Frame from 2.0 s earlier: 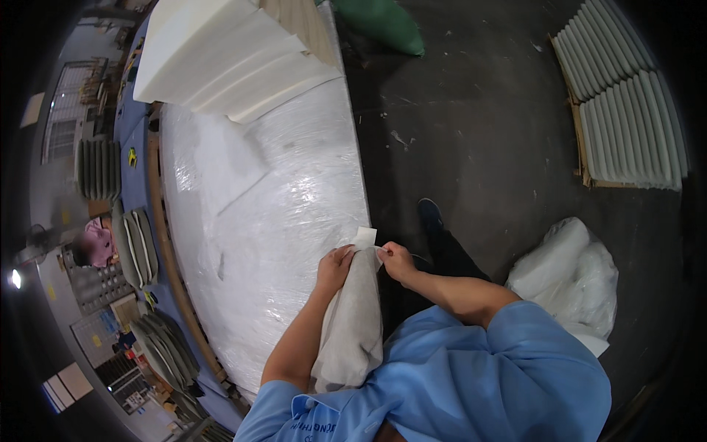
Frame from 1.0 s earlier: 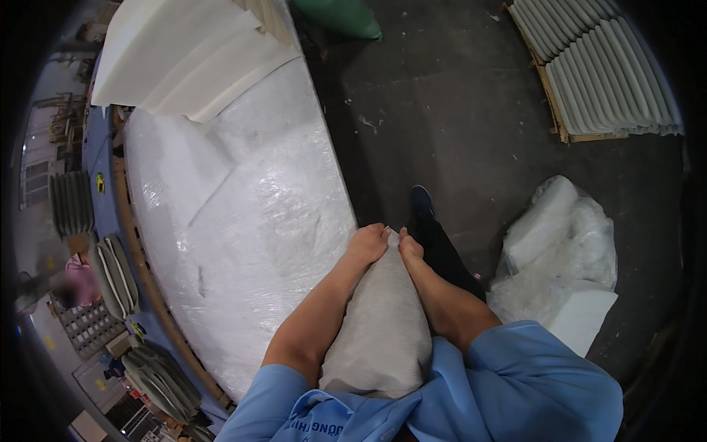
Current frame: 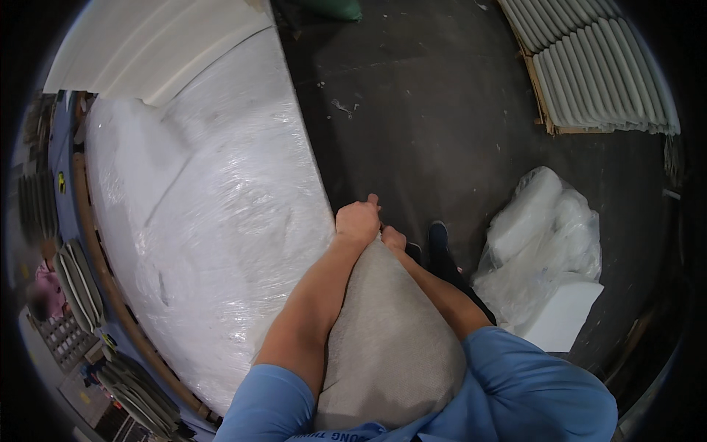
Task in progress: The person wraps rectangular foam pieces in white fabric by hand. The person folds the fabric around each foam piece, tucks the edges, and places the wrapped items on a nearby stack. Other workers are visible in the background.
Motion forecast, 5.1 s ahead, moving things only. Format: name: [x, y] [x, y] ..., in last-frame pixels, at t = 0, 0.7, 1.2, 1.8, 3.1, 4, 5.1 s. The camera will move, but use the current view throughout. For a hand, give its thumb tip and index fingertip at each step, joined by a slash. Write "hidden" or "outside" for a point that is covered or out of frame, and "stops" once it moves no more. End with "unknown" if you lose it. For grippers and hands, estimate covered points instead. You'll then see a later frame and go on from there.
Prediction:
light grey fabric-covered foam cushion: [387, 337] [398, 331] [372, 338] [346, 333] [313, 356] [305, 376] [316, 327]
left hand: [378, 208]/[371, 206] [370, 212]/[366, 197] [361, 206]/[358, 199] [364, 234]/[358, 223] [283, 376]/[280, 359] [401, 385]/[385, 360] [392, 309]/[410, 302]
right hand: [380, 223]/[380, 233] [366, 227]/[375, 228] [360, 223]/[359, 225] [414, 234]/[406, 248] [327, 251]/[316, 281] [129, 364]/[160, 357] [379, 325]/[372, 319]

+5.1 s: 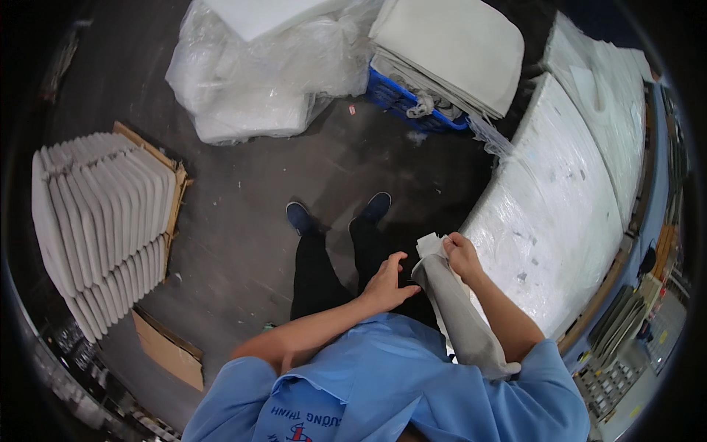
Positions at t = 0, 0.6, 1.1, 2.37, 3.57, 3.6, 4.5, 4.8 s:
light grey fabric-covered foam cushion: [458, 312] [458, 306] [453, 313] [435, 317] [413, 341] [414, 342] [391, 337] [393, 332]
left hand: [414, 283]/[404, 254] [400, 250]/[406, 250] [388, 236]/[396, 242] [391, 237]/[402, 246] [430, 266]/[422, 251] [431, 269]/[424, 255] [449, 263]/[446, 259] [452, 258]/[448, 253]
right hand: [444, 238]/[443, 244] [408, 229]/[423, 247] [401, 230]/[412, 238] [401, 237]/[405, 239] [416, 228]/[419, 233] [420, 230]/[422, 233] [466, 290]/[464, 292] [469, 281]/[468, 282]

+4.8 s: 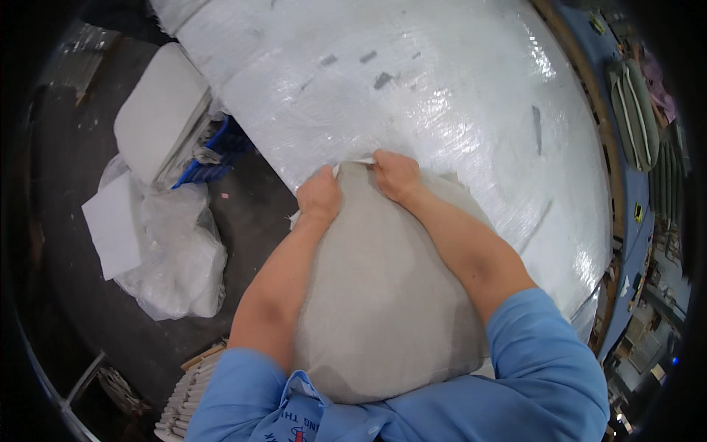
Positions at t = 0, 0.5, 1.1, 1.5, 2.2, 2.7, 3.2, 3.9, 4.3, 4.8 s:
light grey fabric-covered foam cushion: [384, 287] [387, 278] [389, 290] [352, 238] [444, 306] [401, 288] [398, 298] [387, 311] stops
left hand: [331, 179]/[327, 180] [337, 176]/[329, 181] [344, 328]/[344, 309] [366, 280]/[357, 241] [362, 197]/[358, 186] [402, 232]/[401, 209] [374, 224]/[371, 221] [401, 222]/[393, 216] [400, 207]/[392, 209] [383, 223]/[372, 212]
right hand: [373, 164]/[378, 164] [385, 167]/[398, 170] [473, 369]/[449, 342] [440, 313]/[443, 268] [475, 407]/[509, 356] [427, 420]/[429, 397] [444, 230]/[437, 219] [416, 231]/[423, 232] [415, 203]/[419, 213] [411, 224]/[418, 223]

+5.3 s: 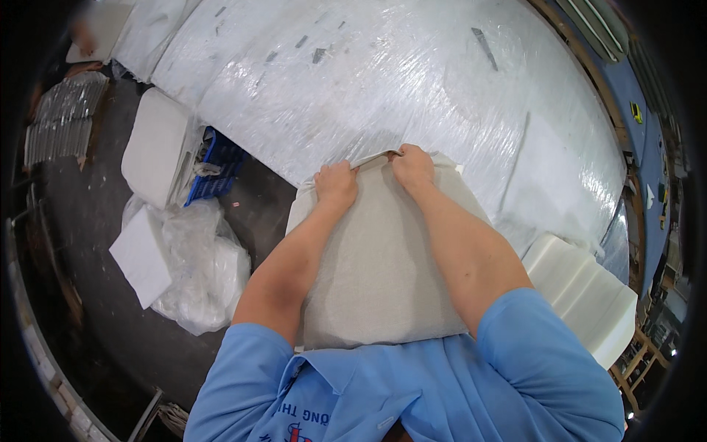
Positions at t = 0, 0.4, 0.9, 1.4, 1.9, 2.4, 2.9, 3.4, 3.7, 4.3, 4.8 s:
light grey fabric-covered foam cushion: [381, 256] [380, 243] [385, 257] [383, 247] [372, 248] [378, 237] [447, 222] [480, 219] [474, 227] [420, 225] [499, 235]
left hand: [355, 168]/[346, 172] [357, 159]/[347, 168] [346, 170]/[333, 176] [344, 163]/[328, 170] [326, 168]/[314, 174] [272, 239]/[282, 226] [221, 134]/[230, 118] [489, 222]/[493, 186] [486, 248]/[477, 209] [424, 196]/[409, 196] [488, 277]/[516, 200]
right hand: [390, 153]/[399, 159] [385, 146]/[397, 151] [412, 160]/[424, 166] [411, 149]/[420, 155] [403, 160]/[411, 166] [533, 227]/[511, 225] [537, 208]/[512, 164] [502, 202]/[497, 191] [494, 198]/[482, 206] [478, 190]/[450, 196] [498, 249]/[502, 191]

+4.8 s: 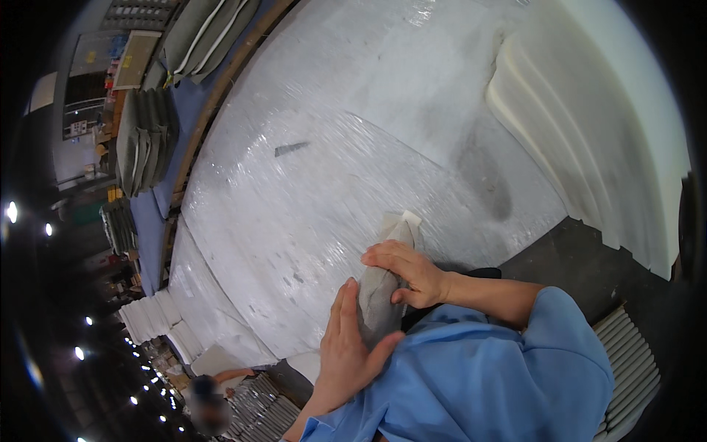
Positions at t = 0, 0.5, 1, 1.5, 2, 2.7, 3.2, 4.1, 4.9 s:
light grey fabric-covered foam cushion: [381, 301] [381, 304] [382, 310] [359, 331] [357, 365] [402, 327] [434, 309] [374, 371] [360, 376]
left hand: [401, 331]/[353, 284] [362, 297]/[360, 293] [374, 314]/[371, 286] [383, 346]/[329, 322] [380, 332]/[364, 321] [419, 327]/[417, 301] [411, 285]/[408, 268] [399, 405]/[373, 392] [346, 379]/[351, 373]
right hand: [394, 303]/[367, 260] [365, 266]/[373, 271] [366, 260]/[384, 267] [360, 253]/[363, 256] [373, 309]/[374, 296] [429, 315]/[425, 294] [411, 285]/[409, 267] [426, 360]/[388, 338] [364, 389]/[351, 375]

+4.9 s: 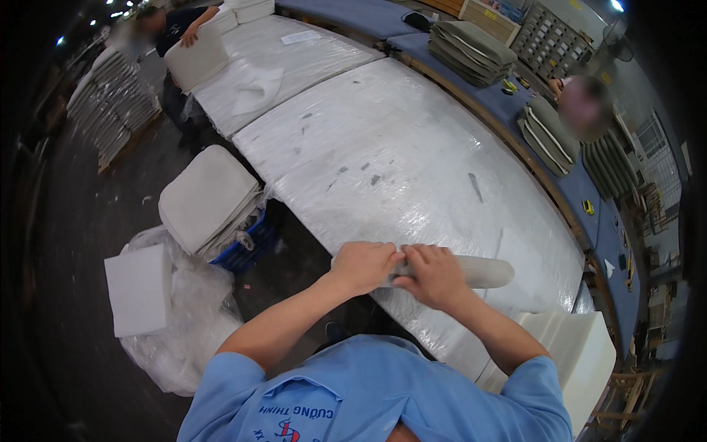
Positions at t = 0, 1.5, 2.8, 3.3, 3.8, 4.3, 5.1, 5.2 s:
light grey fabric-covered foam cushion: [420, 271] [404, 276] [401, 315] [396, 312] [401, 313] [398, 316] [385, 291] [392, 287]
left hand: [400, 256]/[387, 258] [381, 288]/[371, 266] [355, 279]/[363, 283] [345, 270]/[346, 273] [363, 297]/[349, 299] [354, 284]/[354, 298] [353, 285]/[358, 284] [348, 275]/[356, 274]
right hand: [394, 278]/[410, 261] [382, 265]/[399, 269] [374, 291]/[368, 286] [367, 276]/[365, 273] [371, 295]/[365, 288] [362, 287]/[358, 282] [398, 332]/[382, 296] [379, 323]/[372, 284]

